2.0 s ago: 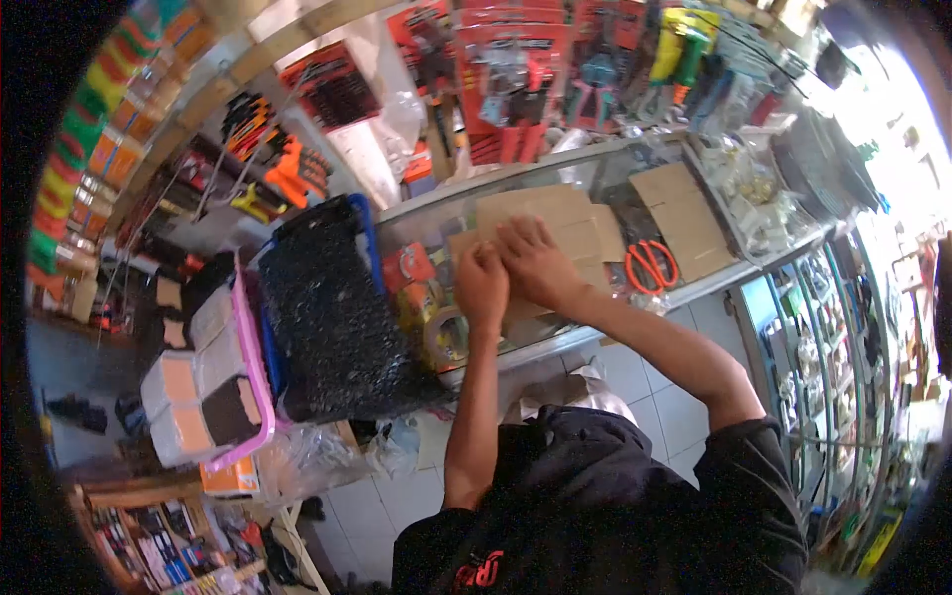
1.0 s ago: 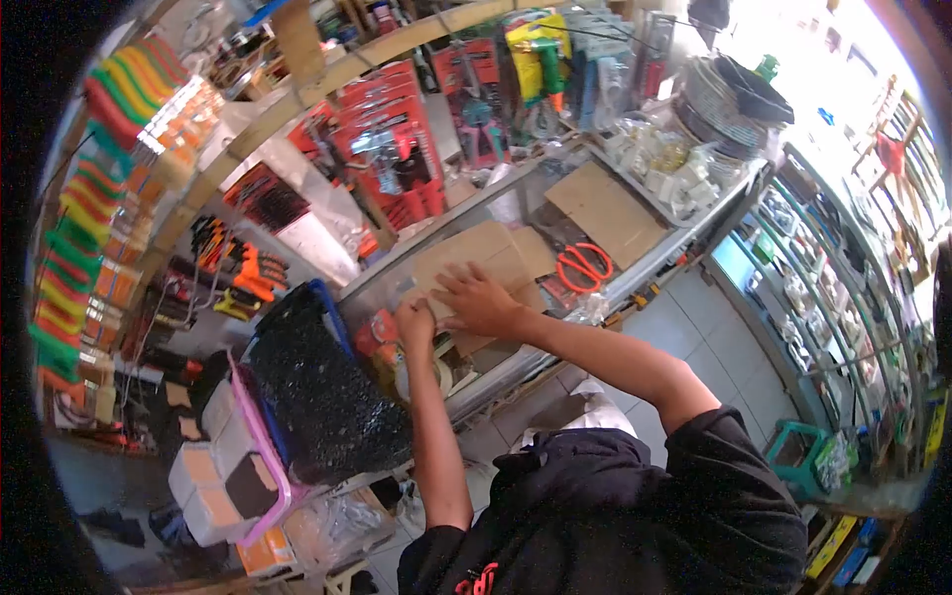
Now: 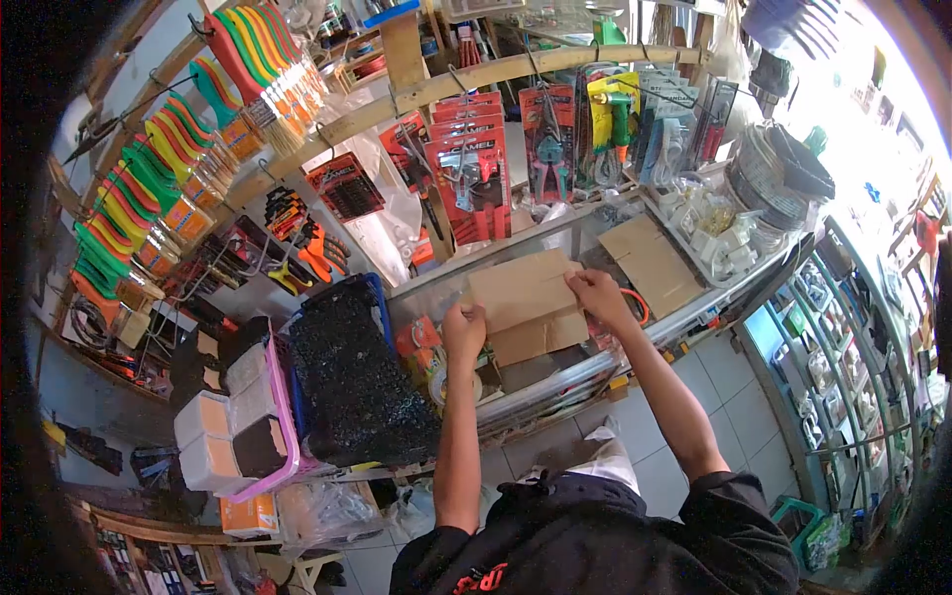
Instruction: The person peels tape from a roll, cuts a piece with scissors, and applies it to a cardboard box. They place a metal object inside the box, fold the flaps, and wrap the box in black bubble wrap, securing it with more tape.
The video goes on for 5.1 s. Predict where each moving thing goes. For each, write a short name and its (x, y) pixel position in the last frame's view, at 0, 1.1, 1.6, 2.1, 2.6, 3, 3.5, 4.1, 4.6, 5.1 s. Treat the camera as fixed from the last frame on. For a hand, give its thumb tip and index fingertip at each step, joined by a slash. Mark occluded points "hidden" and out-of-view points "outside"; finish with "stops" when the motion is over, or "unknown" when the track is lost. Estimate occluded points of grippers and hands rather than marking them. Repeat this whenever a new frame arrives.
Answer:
brass metal fitting in clear bag: hidden hidden hidden hidden hidden hidden (711, 209) (692, 203) (523, 297) (523, 334)
left hand: (480, 302)/(475, 315) (521, 369)/(455, 347) (541, 403)/(488, 378) (560, 307)/(553, 314) (550, 329)/(551, 330) (554, 327)/(553, 325) (557, 323)/(542, 316) (573, 313)/(553, 311) (567, 358)/(559, 343) (563, 359)/(557, 346)
right hand: (570, 276)/(576, 282) (584, 326)/(600, 280) (650, 310)/(652, 291) (723, 234)/(720, 225) (711, 205)/(704, 190) (721, 221)/(708, 216) (719, 214)/(709, 209) (695, 224)/(700, 226) (536, 312)/(534, 301) (526, 321)/(524, 306)

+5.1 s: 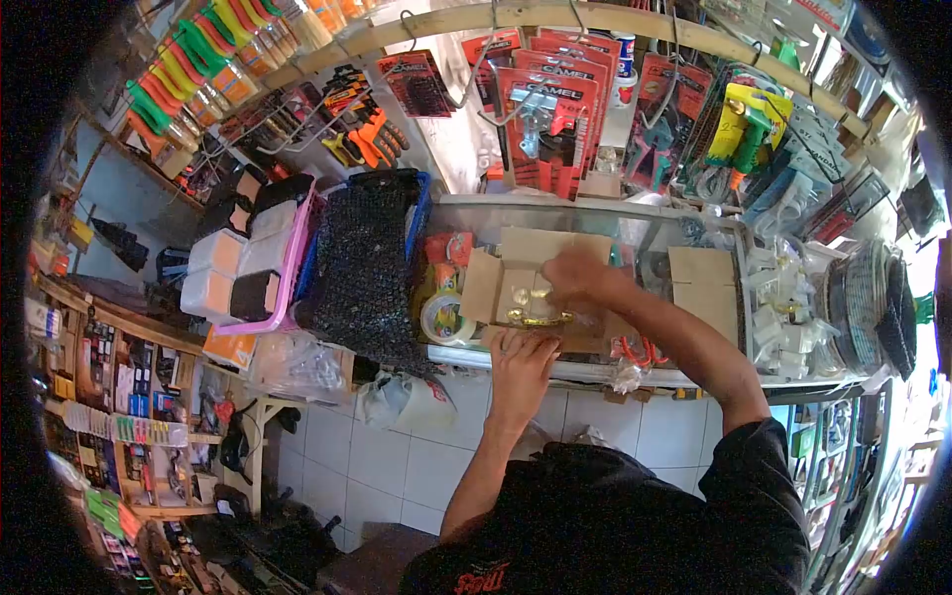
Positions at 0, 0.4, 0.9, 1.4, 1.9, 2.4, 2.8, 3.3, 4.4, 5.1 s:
small cardboard box: (538, 292) (550, 293) (554, 287) (554, 284) (556, 286) (558, 284) (543, 282) (544, 280) (545, 301) (548, 300)
left hand: (555, 355)/(557, 340) (540, 368)/(496, 309) (525, 346)/(499, 287) (512, 326)/(501, 301) (518, 300)/(500, 279) (519, 299)/(502, 281) (515, 319)/(500, 288) (515, 315)/(500, 288) (562, 354)/(552, 318) (561, 340)/(557, 298)
right hand: (547, 295)/(556, 278) (634, 292)/(643, 252) (591, 359)/(608, 301) (588, 336)/(595, 313) (592, 316)/(606, 301) (584, 330)/(603, 305) (583, 321)/(595, 293) (566, 324)/(586, 285) (565, 296)/(567, 288) (569, 289)/(565, 263)

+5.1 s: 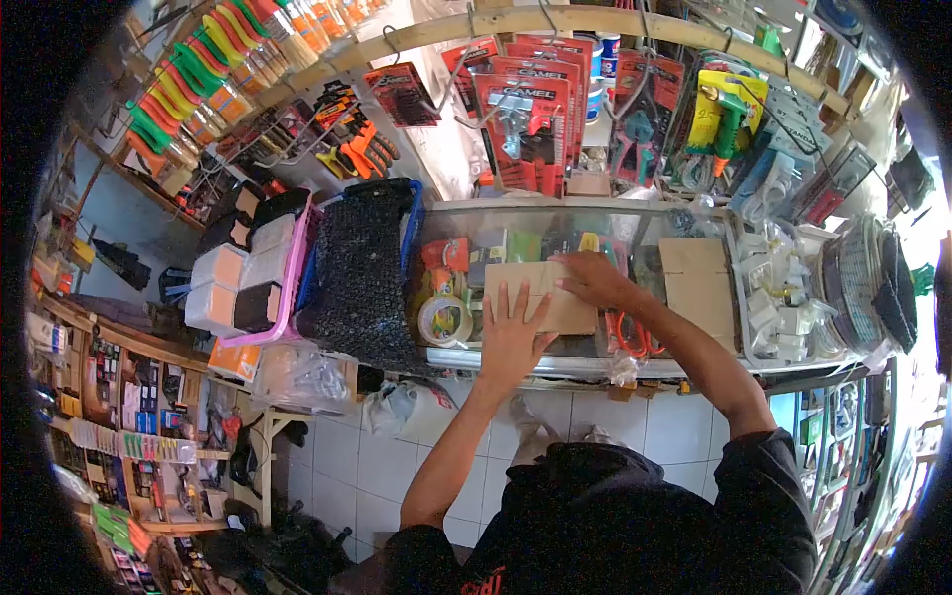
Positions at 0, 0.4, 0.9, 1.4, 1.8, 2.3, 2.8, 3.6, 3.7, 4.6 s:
roll of clear packing tape: (445, 320) (445, 320) (445, 320) (445, 320) (445, 320) (439, 334) (427, 380) (476, 373) (477, 378) (499, 411)
left hand: (555, 335)/(549, 294) (545, 337)/(531, 281) (546, 328)/(526, 277) (550, 315)/(519, 282) (520, 344)/(493, 300) (452, 356)/(433, 325) (428, 405)/(401, 364) (470, 411)/(429, 367) (471, 419)/(435, 372) (503, 406)/(497, 394)
right hand: (561, 285)/(556, 260) (528, 298)/(547, 259) (526, 295)/(535, 257) (558, 316)/(566, 288) (488, 438)/(467, 422) (425, 459)/(429, 413) outside/(275, 528) (525, 586)/(446, 560) (533, 543)/(471, 512) (486, 453)/(513, 452)

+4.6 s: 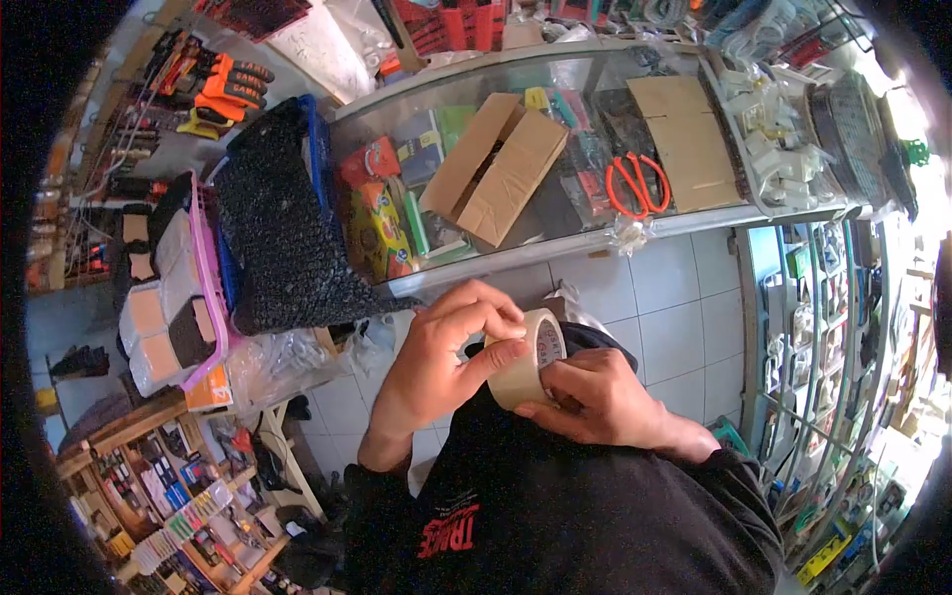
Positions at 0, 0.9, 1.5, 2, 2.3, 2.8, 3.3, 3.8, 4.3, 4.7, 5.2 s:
roll of clear packing tape: (525, 358) (502, 369) (527, 371) (520, 395) (508, 353) (404, 244) (387, 231) (386, 225) (386, 225) (386, 227) (399, 233)
orange-handled scissors: (632, 176) (632, 176) (632, 176) (632, 176) (632, 176) (623, 175) (618, 167) (622, 122) (620, 120) (619, 158) (630, 124)
left hand: (527, 349)/(512, 335) (482, 333)/(483, 326) (521, 321)/(511, 313) (521, 346)/(531, 327) (495, 351)/(494, 340) (384, 227)/(381, 217) (360, 206)/(352, 205) (359, 201)/(351, 198) (363, 206)/(356, 198) (369, 212)/(360, 206) (424, 220)/(403, 199)
right hand: (525, 415)/(557, 400) (505, 395)/(516, 381) (538, 386)/(533, 378) (557, 440)/(537, 411) (540, 396)/(524, 366) (626, 181)/(643, 168) (618, 168)/(628, 149) (619, 121)/(631, 100) (638, 98)/(610, 99) (602, 131)/(630, 116) (617, 91)/(628, 98)

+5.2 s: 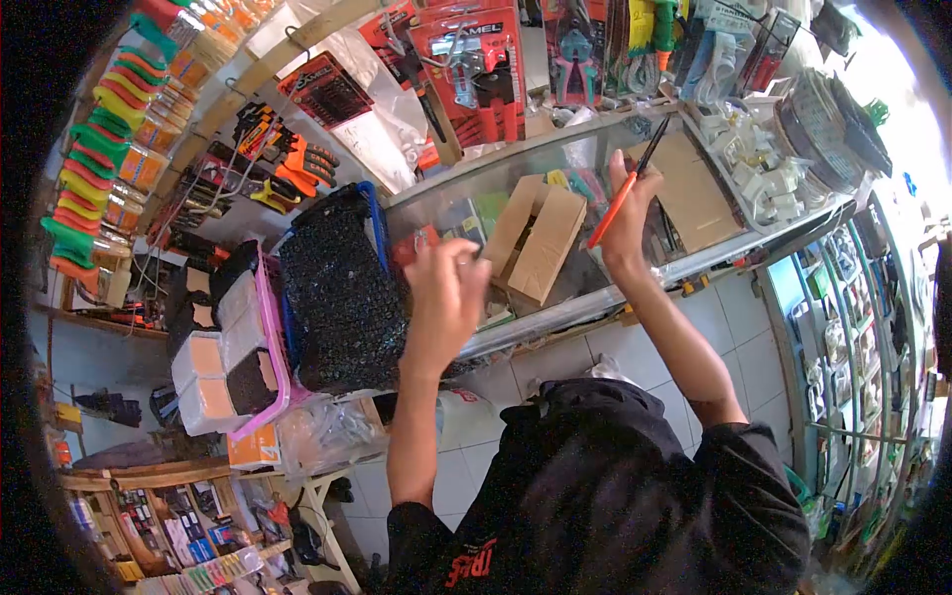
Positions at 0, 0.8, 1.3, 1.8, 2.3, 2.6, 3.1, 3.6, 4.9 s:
roll of clear packing tape: (464, 283) (505, 329) (524, 326) (470, 329) (453, 297) (447, 296) (442, 296) (440, 301) (447, 281)
orange-handled scissors: (629, 181) (605, 228) (591, 280) (650, 245) (673, 241) (671, 231) (530, 266) (480, 267) (467, 247)
left hand: (487, 267)/(468, 253) (528, 298)/(516, 292) (547, 298)/(538, 294) (470, 308)/(471, 286) (442, 286)/(436, 281) (432, 285)/(426, 285) (425, 288)/(419, 283) (416, 287)/(419, 280) (414, 242)/(417, 239)
right hand: (614, 157)/(624, 161) (574, 230)/(576, 217) (559, 308)/(570, 271) (644, 249)/(655, 233) (665, 236)/(672, 228) (653, 241)/(665, 223) (520, 301)/(519, 253) (470, 311)/(466, 254) (466, 268)/(473, 229)

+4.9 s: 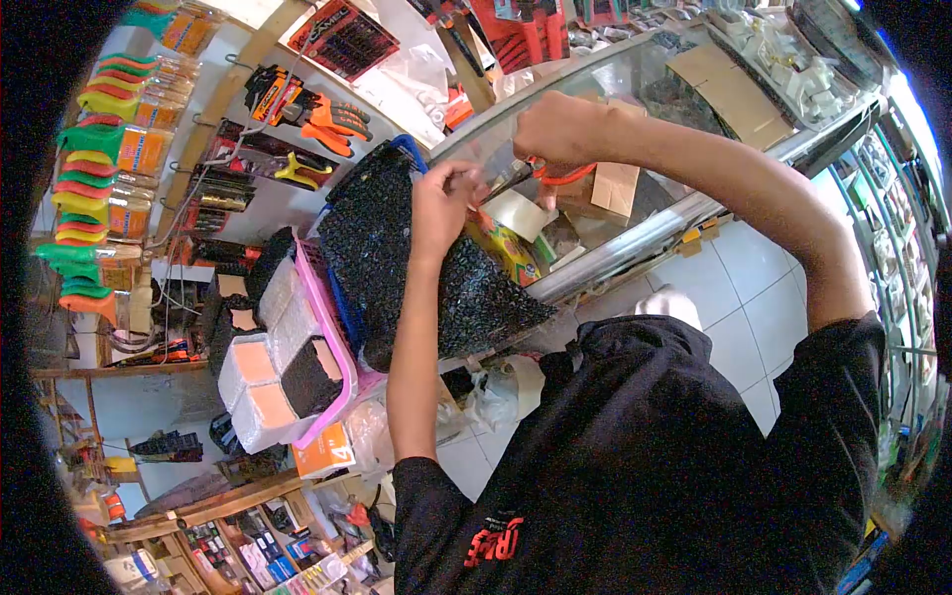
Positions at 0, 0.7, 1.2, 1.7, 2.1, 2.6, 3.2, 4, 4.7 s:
roll of clear packing tape: (519, 214) (512, 211) (476, 218) (493, 218) stops
orange-handled scissors: (538, 168) (555, 157) (658, 95) (673, 107) (688, 99) stops
cut piece of clear tape: hidden (469, 188) (518, 175) (587, 160) (732, 156) (748, 160) (749, 154) (657, 116) (684, 167)
left hand: (478, 173)/(479, 172) (522, 214)/(464, 164) (513, 215)/(478, 163) (582, 212)/(542, 160) (720, 231)/(683, 156) (778, 206)/(725, 163) (705, 138)/(658, 93) (650, 192)/(637, 127) (658, 221)/(656, 162)
right hand: (542, 192)/(540, 150) (565, 178)/(542, 140) (655, 109)/(659, 81) (682, 113)/(669, 91) (705, 124)/(690, 106) (754, 155)/(734, 142) (755, 145)/(755, 137) (666, 105)/(654, 106) (712, 157)/(696, 157)

